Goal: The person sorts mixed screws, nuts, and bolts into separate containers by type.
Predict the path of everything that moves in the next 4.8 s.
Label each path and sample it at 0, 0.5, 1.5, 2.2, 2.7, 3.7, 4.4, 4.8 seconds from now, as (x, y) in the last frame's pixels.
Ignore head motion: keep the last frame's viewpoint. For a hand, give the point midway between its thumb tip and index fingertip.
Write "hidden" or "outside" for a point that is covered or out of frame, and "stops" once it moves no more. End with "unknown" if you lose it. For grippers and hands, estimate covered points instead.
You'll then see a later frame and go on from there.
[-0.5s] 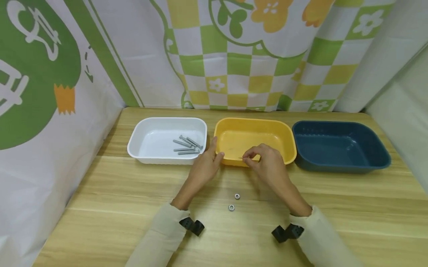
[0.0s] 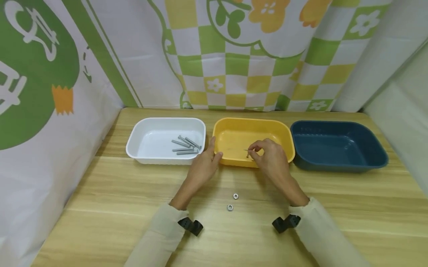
left hand: (220, 144) (220, 144) (224, 153) (239, 176) (231, 189) (230, 204) (232, 209) (233, 209)
right hand: (251, 151) (251, 150) (282, 148) (343, 146) (378, 145) (386, 154) stops

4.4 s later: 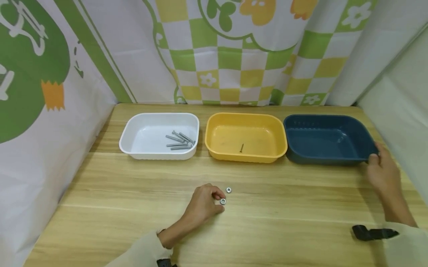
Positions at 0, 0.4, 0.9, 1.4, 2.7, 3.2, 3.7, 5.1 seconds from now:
larger silver hex nut: (223, 201) (223, 203) (235, 195) (258, 179) hidden (306, 148) stops
left hand: (226, 203) (227, 203) (237, 194) (262, 180) (310, 148) (316, 151) (289, 145) (229, 182)

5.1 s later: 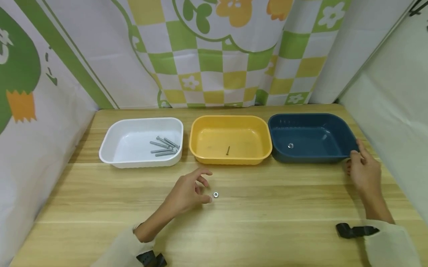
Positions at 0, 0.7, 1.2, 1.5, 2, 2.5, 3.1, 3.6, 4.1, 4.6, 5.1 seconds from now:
smaller silver hex nut: (216, 194) (216, 194) (216, 194) (216, 195) (215, 194) (224, 194) (246, 177) (267, 165) (281, 154) (293, 148) hidden
left hand: (215, 186) (216, 193) (220, 196) (219, 196) (217, 195) (227, 194) (250, 179) (270, 168) (284, 155) (296, 148) (300, 145)

